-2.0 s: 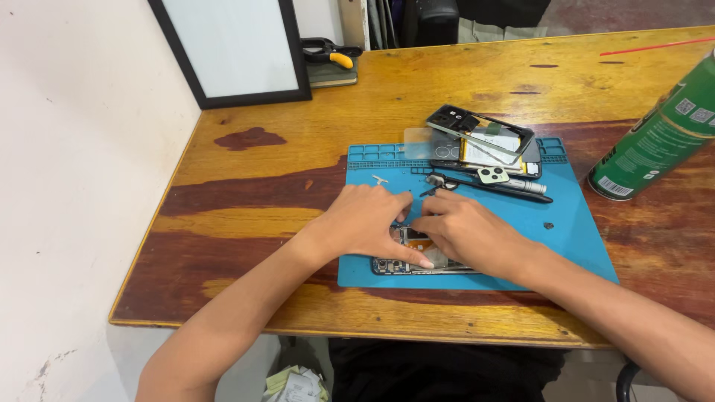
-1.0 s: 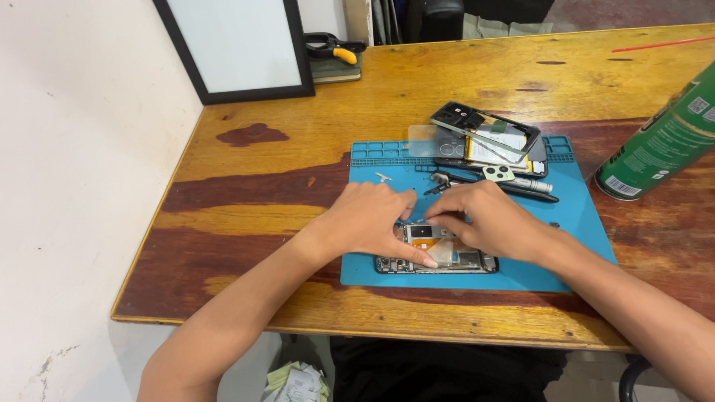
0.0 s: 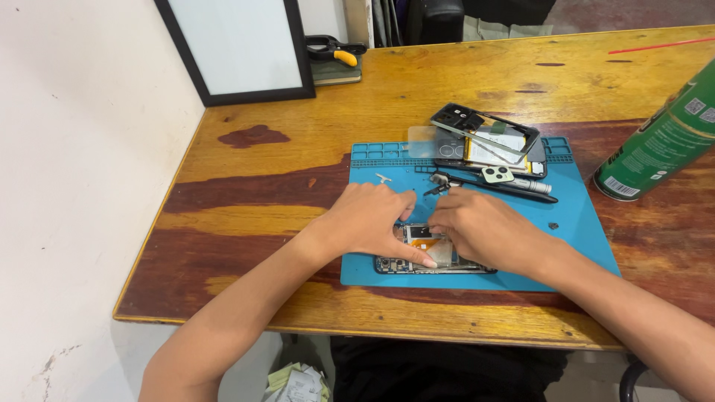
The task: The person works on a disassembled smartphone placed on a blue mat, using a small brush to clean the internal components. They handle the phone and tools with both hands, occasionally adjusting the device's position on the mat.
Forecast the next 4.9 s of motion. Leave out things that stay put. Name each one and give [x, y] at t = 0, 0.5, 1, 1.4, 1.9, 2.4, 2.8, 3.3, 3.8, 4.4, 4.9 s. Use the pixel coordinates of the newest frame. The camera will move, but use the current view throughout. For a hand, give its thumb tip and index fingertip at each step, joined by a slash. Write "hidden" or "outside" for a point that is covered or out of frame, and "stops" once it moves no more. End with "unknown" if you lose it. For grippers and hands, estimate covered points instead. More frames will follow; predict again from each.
left hand: [426, 274]/[393, 222] [426, 274]/[395, 221] [425, 274]/[394, 220] [427, 274]/[395, 221] [425, 274]/[394, 218] [426, 274]/[395, 220] [424, 274]/[391, 221] [425, 273]/[394, 219] [426, 273]/[395, 219] [431, 273]/[427, 239] [430, 272]/[428, 236]
right hand: [446, 233]/[436, 230] [448, 235]/[435, 231] [449, 236]/[439, 235] [454, 240]/[440, 231] [453, 244]/[441, 235] [454, 244]/[436, 236] [449, 242]/[433, 232] [450, 241]/[437, 231] [449, 240]/[438, 229] [460, 201]/[450, 195] [459, 204]/[447, 199]

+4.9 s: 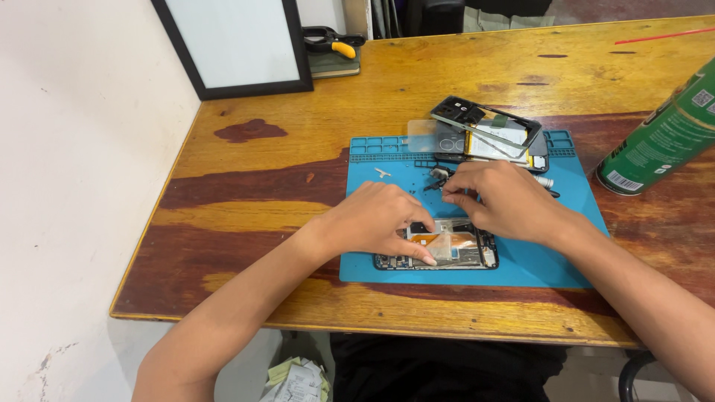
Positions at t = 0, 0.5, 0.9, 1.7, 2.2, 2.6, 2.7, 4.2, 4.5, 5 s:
left hand: [430, 270]/[428, 233] [432, 268]/[428, 232] [432, 269]/[430, 233] [433, 267]/[430, 232] [433, 268]/[429, 230] [432, 267]/[429, 232] [431, 267]/[428, 232] [428, 263]/[404, 209] [424, 261]/[399, 209] [423, 265]/[397, 212]
right hand: [460, 201]/[448, 196] [463, 204]/[451, 197] [462, 206]/[448, 199] [460, 207]/[450, 200] [458, 209]/[449, 202] [458, 209]/[449, 201] [458, 209]/[448, 200] [450, 228]/[433, 219] [464, 236]/[432, 220] [460, 239]/[432, 217]

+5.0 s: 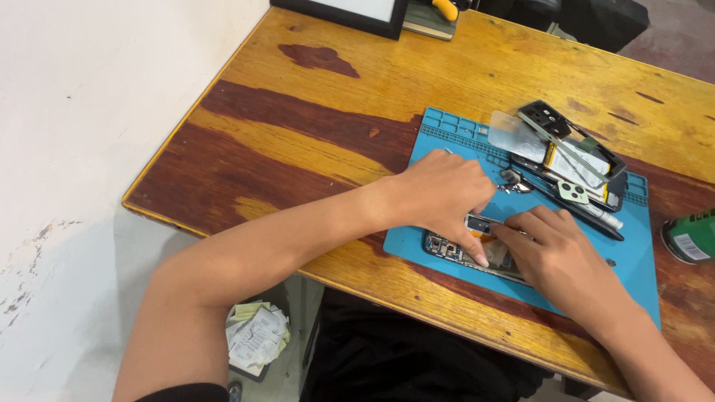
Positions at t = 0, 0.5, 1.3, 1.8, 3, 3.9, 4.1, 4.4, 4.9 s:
left hand: [474, 271]/[461, 208] [478, 272]/[465, 209] [481, 275]/[468, 212] [482, 276]/[468, 213] [481, 278]/[465, 216] [487, 279]/[490, 238] [487, 280]/[488, 242] [483, 273]/[495, 241] [483, 274]/[472, 238]
right hand: [516, 257]/[496, 226] [516, 262]/[497, 232] [512, 256]/[500, 234] [512, 257]/[502, 233] [513, 256]/[502, 237] [524, 253]/[512, 244] stops

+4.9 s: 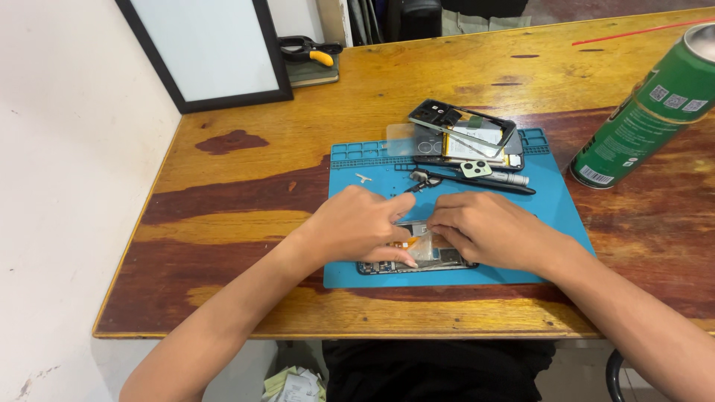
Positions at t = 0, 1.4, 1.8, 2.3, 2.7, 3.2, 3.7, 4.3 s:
left hand: [411, 269]/[394, 241] [411, 267]/[393, 242] [410, 270]/[408, 241] [412, 269]/[391, 241] [411, 268]/[407, 235] [414, 264]/[395, 219] [392, 188]/[390, 183] [402, 260]/[371, 203]
right hand: [442, 233]/[434, 229] [439, 235]/[433, 229] [439, 236]/[432, 230] [440, 237]/[433, 231] [440, 236]/[434, 229] [441, 236]/[435, 229] [431, 243]/[423, 234] [428, 234]/[416, 225]

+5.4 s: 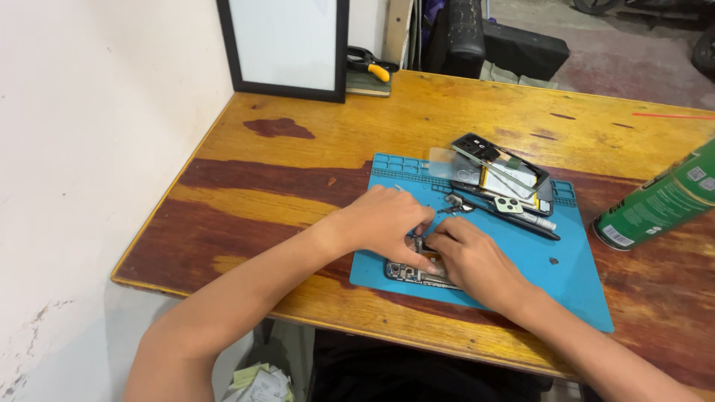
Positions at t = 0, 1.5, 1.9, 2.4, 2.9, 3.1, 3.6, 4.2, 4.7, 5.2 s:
left hand: [429, 275]/[409, 233] [430, 279]/[410, 233] [431, 278]/[408, 232] [430, 278]/[413, 231] [429, 278]/[411, 233] [428, 280]/[411, 233] [429, 280]/[410, 236] [431, 280]/[411, 234] [430, 282]/[412, 235] [430, 286]/[425, 244]
right hand: [438, 261]/[429, 244] [436, 258]/[432, 245] [442, 259]/[435, 246] [440, 260]/[431, 247] [438, 259]/[434, 247] [440, 260]/[438, 249] [440, 262]/[436, 249] [440, 263]/[438, 252] [437, 260]/[433, 249] [455, 238]/[448, 235]

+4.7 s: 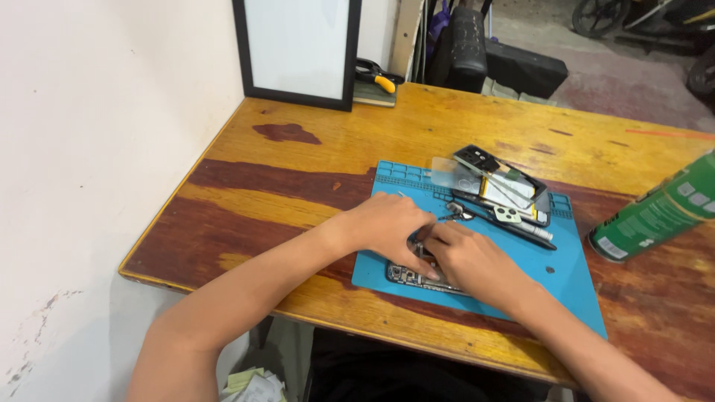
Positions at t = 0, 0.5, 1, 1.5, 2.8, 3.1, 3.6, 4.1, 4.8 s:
left hand: [430, 285]/[412, 239] [430, 289]/[425, 249] [434, 288]/[422, 252] [431, 282]/[422, 252] [434, 289]/[410, 232] [431, 292]/[407, 234] stops
right hand: [436, 264]/[433, 253] [454, 243]/[448, 240] [454, 243]/[446, 243] [453, 247]/[448, 244] [442, 261]/[434, 246] [441, 268]/[434, 248] [442, 269]/[433, 254] stops

